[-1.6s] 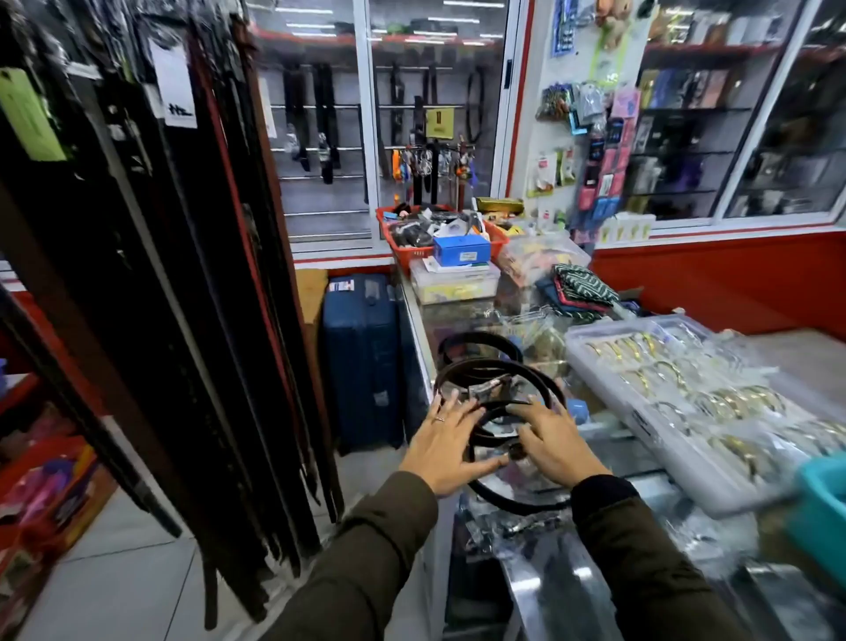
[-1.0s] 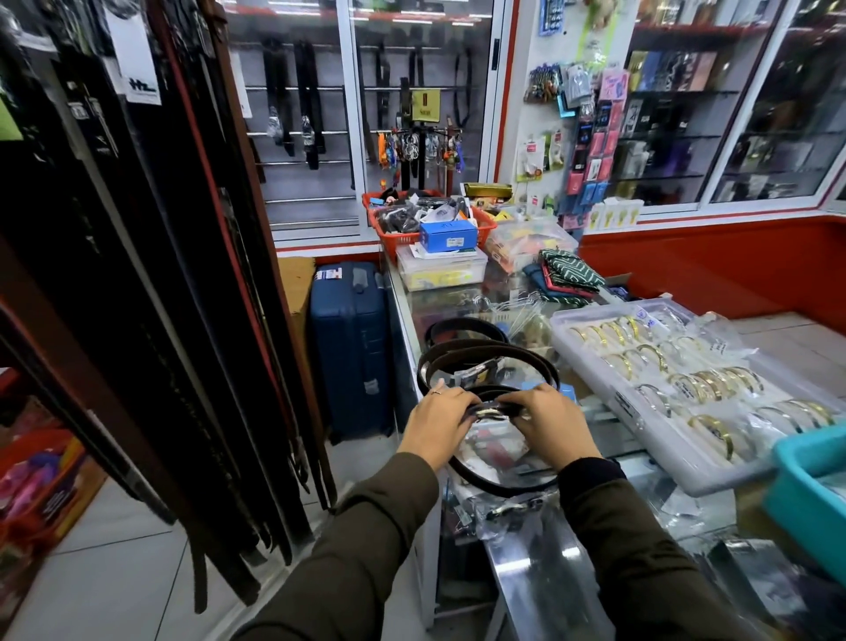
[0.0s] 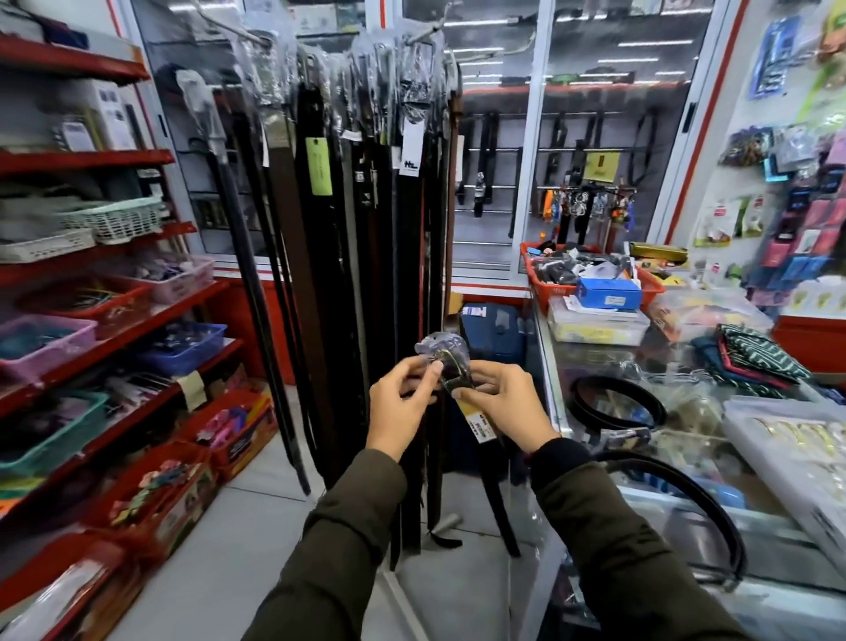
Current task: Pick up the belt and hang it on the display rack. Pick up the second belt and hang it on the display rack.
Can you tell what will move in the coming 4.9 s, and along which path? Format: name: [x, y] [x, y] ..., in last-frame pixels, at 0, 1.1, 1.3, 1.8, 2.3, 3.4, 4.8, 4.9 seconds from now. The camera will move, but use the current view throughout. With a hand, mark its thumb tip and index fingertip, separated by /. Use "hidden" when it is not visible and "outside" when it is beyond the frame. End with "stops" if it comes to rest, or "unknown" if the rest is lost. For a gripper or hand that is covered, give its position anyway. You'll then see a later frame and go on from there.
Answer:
dark belt with barcode tag: [482, 456] [320, 383] [292, 333] [246, 236] [253, 235] [279, 297] stops
dark brown belt with yellow and white tag: [661, 515] [661, 515] [661, 515] [661, 515] [661, 515] [661, 515] [616, 508] [584, 481]
left hand: [436, 368]/[432, 360] [292, 264]/[300, 257] [254, 229]/[260, 216] [194, 97]/[193, 84] [211, 91]/[213, 88] [413, 333]/[406, 297] [561, 522]/[568, 507] [527, 493]/[544, 477]
right hand: [451, 394]/[450, 365] [307, 280]/[311, 273] [266, 222]/[277, 219] [223, 89]/[222, 87] [236, 84]/[241, 99] [445, 334]/[459, 297] [602, 557]/[602, 552] [567, 531]/[567, 530]

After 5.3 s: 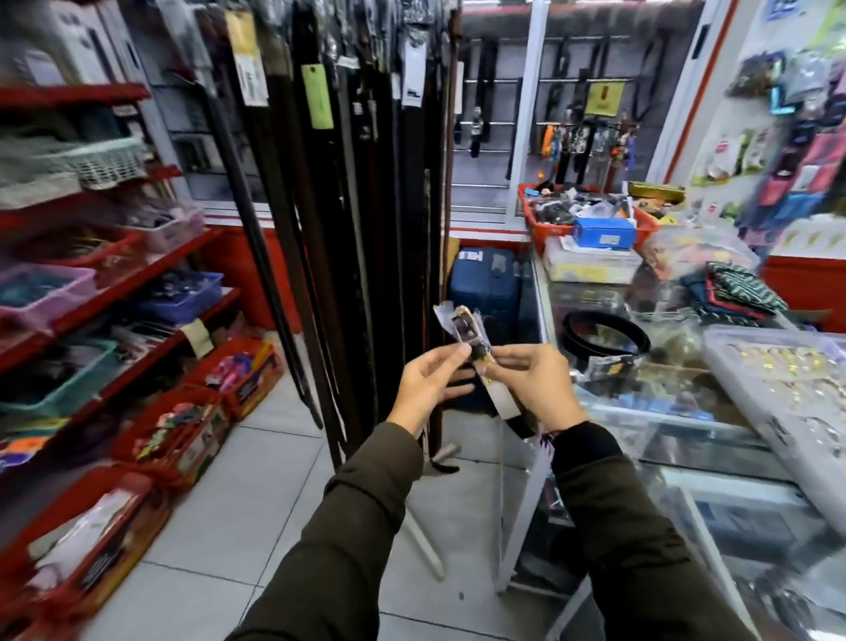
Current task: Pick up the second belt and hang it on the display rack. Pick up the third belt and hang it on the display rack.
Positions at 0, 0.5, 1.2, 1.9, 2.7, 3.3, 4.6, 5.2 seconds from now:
dark brown belt with yellow and white tag: [509, 410] [391, 377] [252, 227] [219, 187] [276, 151] stops
black belt with silver buckle: [604, 337] [604, 337] [604, 337] [604, 337] [604, 337] [604, 337] [576, 329] [516, 340]
left hand: [464, 352]/[470, 350] [390, 296]/[391, 284] [227, 102]/[234, 97] [196, 16]/[206, 24] [373, 192]/[371, 158] [523, 294]/[525, 271] [554, 341]/[562, 312] [496, 285]/[490, 282]
right hand: [477, 373]/[479, 356] [402, 333]/[402, 317] [258, 107]/[259, 91] [224, 31]/[231, 21] [406, 188]/[413, 154] [564, 312]/[567, 280] [576, 362]/[574, 349] [504, 307]/[516, 294]

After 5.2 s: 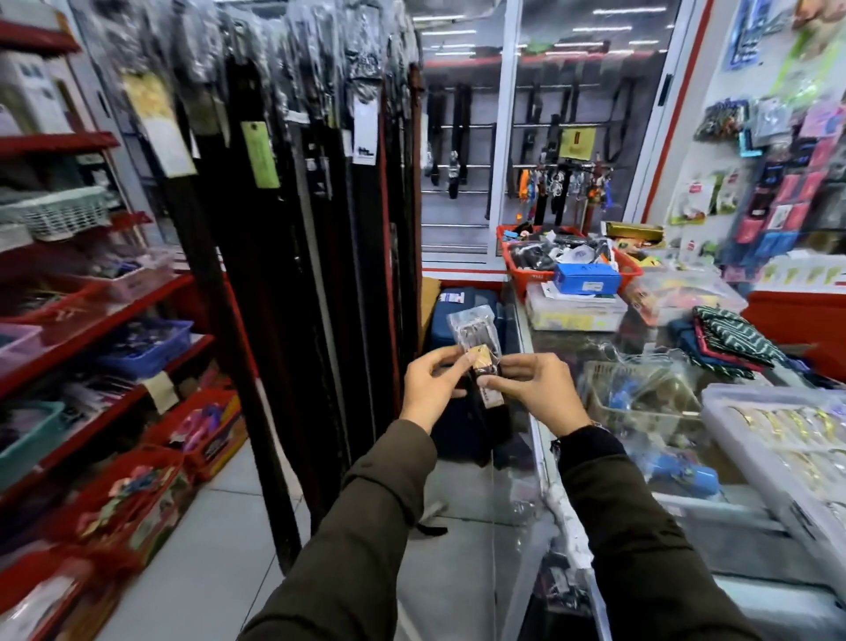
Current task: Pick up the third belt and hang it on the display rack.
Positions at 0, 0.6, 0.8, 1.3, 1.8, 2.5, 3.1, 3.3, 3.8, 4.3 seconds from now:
black belt with silver buckle: [494, 416] [407, 387] [403, 338] [399, 244] [401, 237] [387, 240] stops
left hand: [469, 356]/[463, 350] [395, 270]/[394, 261] [379, 218]/[374, 199] [390, 70]/[381, 62] [387, 53]/[378, 58] [388, 99]/[368, 28] [365, 113]/[354, 49] [317, 101]/[297, 32] [120, 114]/[96, 46] [163, 132]/[144, 73]
right hand: [478, 384]/[492, 364] [417, 285]/[418, 265] [403, 223]/[407, 202] [410, 83]/[414, 65] [409, 63]/[405, 67] [408, 113]/[416, 49] [377, 135]/[389, 68] [364, 122]/[384, 55] [169, 169]/[155, 85] [196, 178]/[183, 102]

